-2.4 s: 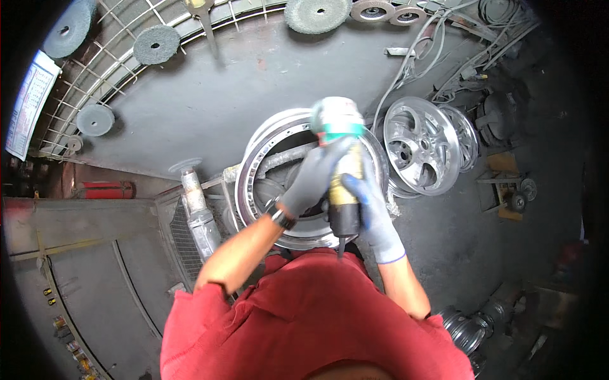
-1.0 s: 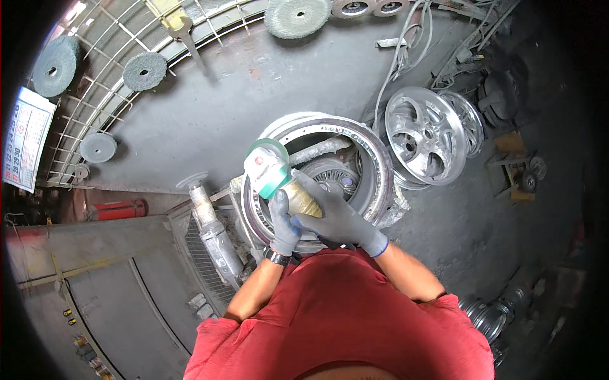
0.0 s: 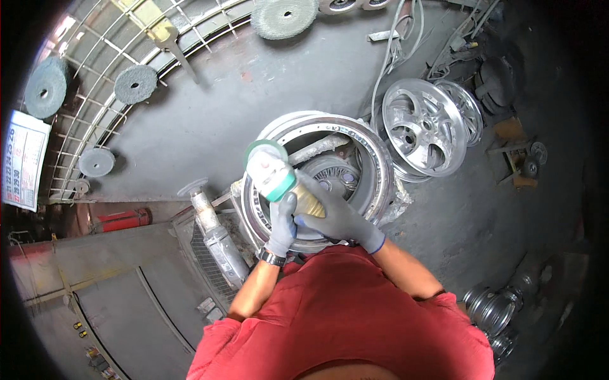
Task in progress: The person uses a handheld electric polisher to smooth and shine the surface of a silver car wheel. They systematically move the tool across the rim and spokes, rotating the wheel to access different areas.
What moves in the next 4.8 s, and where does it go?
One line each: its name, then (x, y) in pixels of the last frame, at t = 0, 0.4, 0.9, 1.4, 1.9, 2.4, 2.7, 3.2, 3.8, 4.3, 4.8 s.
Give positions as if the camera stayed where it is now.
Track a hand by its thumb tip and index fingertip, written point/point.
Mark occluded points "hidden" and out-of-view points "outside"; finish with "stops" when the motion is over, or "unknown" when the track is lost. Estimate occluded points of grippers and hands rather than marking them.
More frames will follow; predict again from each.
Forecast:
green and yellow electric polisher: (293, 190) (349, 170) (414, 197) (418, 192) (310, 195) (314, 174) (374, 179) (286, 199) (385, 175) (257, 205) (333, 139)
left hand: (291, 192)/(296, 178) (353, 170)/(356, 161) (360, 179)/(354, 165) (260, 165)/(250, 168) (297, 223)/(295, 207) (324, 183)/(328, 169) (389, 179)/(393, 176) (290, 198)/(296, 183) (402, 158)/(404, 165) (227, 192)/(246, 173) (313, 98)/(344, 108)
right hand: (302, 218)/(304, 170) (342, 192)/(359, 161) (405, 208)/(407, 197) (408, 213)/(411, 189) (314, 231)/(319, 175) (319, 206)/(325, 158) (368, 192)/(372, 175) (299, 223)/(297, 171) (386, 175)/(382, 165) (259, 223)/(257, 169) (336, 124)/(326, 119)

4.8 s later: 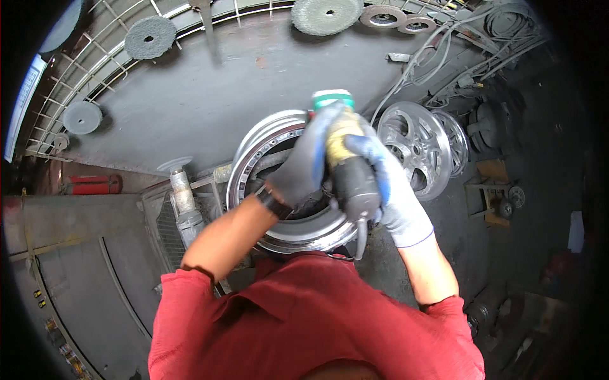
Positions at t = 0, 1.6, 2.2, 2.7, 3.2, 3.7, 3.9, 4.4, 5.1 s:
green and yellow electric polisher: (344, 147) (386, 200) (289, 186) (380, 199) (273, 196) (364, 183) (319, 177) (330, 173) (318, 174)
left hand: (333, 102)/(360, 119) (411, 182)/(404, 197) (269, 178)/(287, 167) (405, 187)/(394, 197) (270, 197)/(284, 182) (374, 177)/(374, 178) (324, 183)/(330, 177) (332, 178)/(338, 174) (321, 177)/(327, 174)
right hand: (357, 135)/(340, 126) (402, 203)/(375, 191) (291, 216)/(300, 163) (393, 200)/(370, 192) (286, 227)/(287, 176) (359, 191)/(359, 178) (316, 208)/(327, 168) (322, 200)/(340, 161) (316, 201)/(337, 162)

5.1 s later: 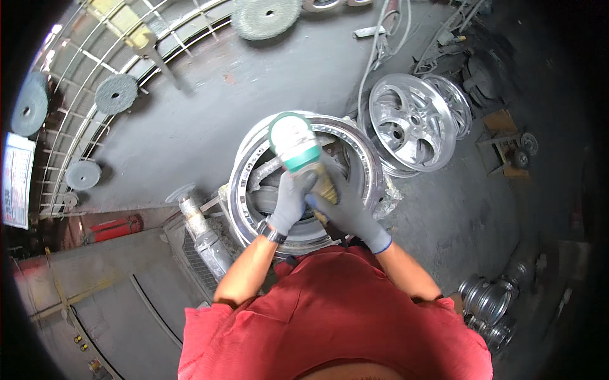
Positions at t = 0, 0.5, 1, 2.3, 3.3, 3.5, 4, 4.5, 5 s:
green and yellow electric polisher: (309, 171) (347, 172) (325, 170) (383, 194) (326, 182) (275, 206) (340, 164) (279, 195) (357, 168)
left hand: (312, 174)/(320, 169) (351, 181)/(351, 173) (333, 179)/(334, 165) (389, 187)/(384, 189) (252, 223)/(239, 219) (276, 222)/(282, 203) (352, 167)/(357, 158) (285, 193)/(294, 183) (371, 157)/(376, 158)
right hand: (312, 199)/(325, 155) (345, 192)/(345, 175) (324, 197)/(340, 160) (380, 201)/(382, 188) (321, 219)/(328, 175) (288, 238)/(286, 185) (337, 191)/(341, 169) (297, 218)/(294, 170) (360, 175)/(357, 160)

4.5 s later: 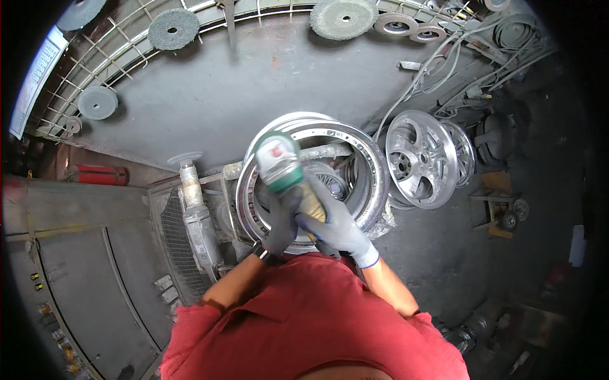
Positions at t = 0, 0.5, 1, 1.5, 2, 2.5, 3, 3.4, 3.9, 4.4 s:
green and yellow electric polisher: (293, 188) (373, 184) (307, 185) (324, 177) (333, 173) (309, 167) (399, 183) (311, 166) (346, 167) (315, 179)
left hand: (301, 188)/(310, 181) (388, 178)/(391, 180) (302, 173)/(316, 170) (322, 157)/(334, 156) (324, 146)/(341, 146) (286, 141)/(308, 131) (414, 153)/(418, 166) (294, 138)/(317, 135) (340, 137)/(357, 143) (306, 155)/(323, 155)
right hand: (305, 216)/(315, 169) (376, 192)/(373, 178) (310, 212)/(321, 167) (330, 195)/(340, 158) (336, 187)/(341, 154) (319, 179)/(324, 137) (416, 184)/(397, 172) (317, 179)/(323, 140) (356, 183)/(364, 150) (324, 204)/(335, 159)

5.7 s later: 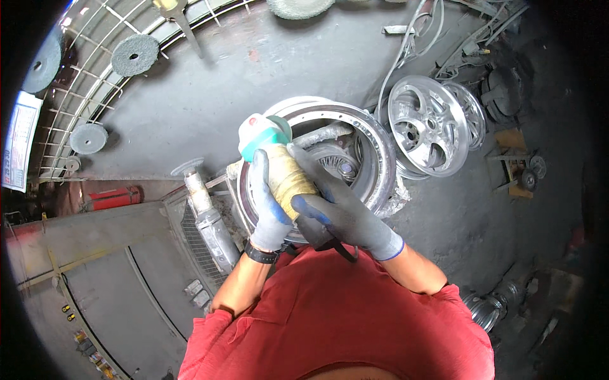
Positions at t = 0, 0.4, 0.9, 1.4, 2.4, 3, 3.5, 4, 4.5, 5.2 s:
green and yellow electric polisher: (285, 176) (372, 154) (299, 175) (311, 170) (333, 161) (330, 159) (347, 156) (300, 170) (368, 155) (344, 156)
left hand: (260, 147)/(284, 136) (373, 115)/(384, 127) (277, 159)/(296, 150) (297, 153)/(309, 147) (322, 146)/(339, 149) (316, 143)/(335, 144) (334, 129)/(351, 134) (278, 146)/(299, 135) (369, 122)/(380, 135) (328, 138)/(344, 143)
right hand: (301, 200)/(298, 149) (382, 165)/(379, 134) (315, 207)/(316, 152) (324, 203)/(330, 150) (333, 193)/(348, 148) (331, 190)/(344, 146) (350, 182)/(356, 143) (314, 194)/(313, 150) (372, 172)/(375, 136) (347, 185)/(353, 144)

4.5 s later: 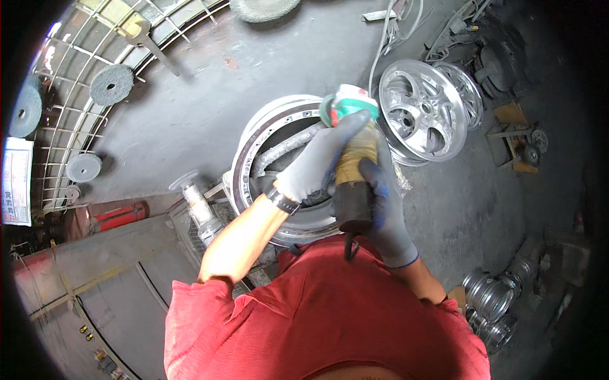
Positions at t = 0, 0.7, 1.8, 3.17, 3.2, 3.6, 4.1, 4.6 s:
green and yellow electric polisher: (355, 152) (332, 155) (364, 157) (292, 161) (300, 155) (374, 155) (261, 187) (351, 153)
left hand: (353, 118)/(367, 129) (314, 138)/(332, 141) (368, 134)/(378, 136) (257, 130)/(287, 122) (269, 123)/(299, 118) (377, 114)/(388, 132) (224, 182)/(234, 157) (353, 122)/(364, 133)
right hand: (358, 170)/(361, 131) (336, 186)/(340, 142) (375, 176)/(375, 143) (297, 178)/(297, 133) (309, 173)/(309, 132) (383, 166)/(370, 149) (274, 217)/(263, 167) (344, 182)/(361, 143)

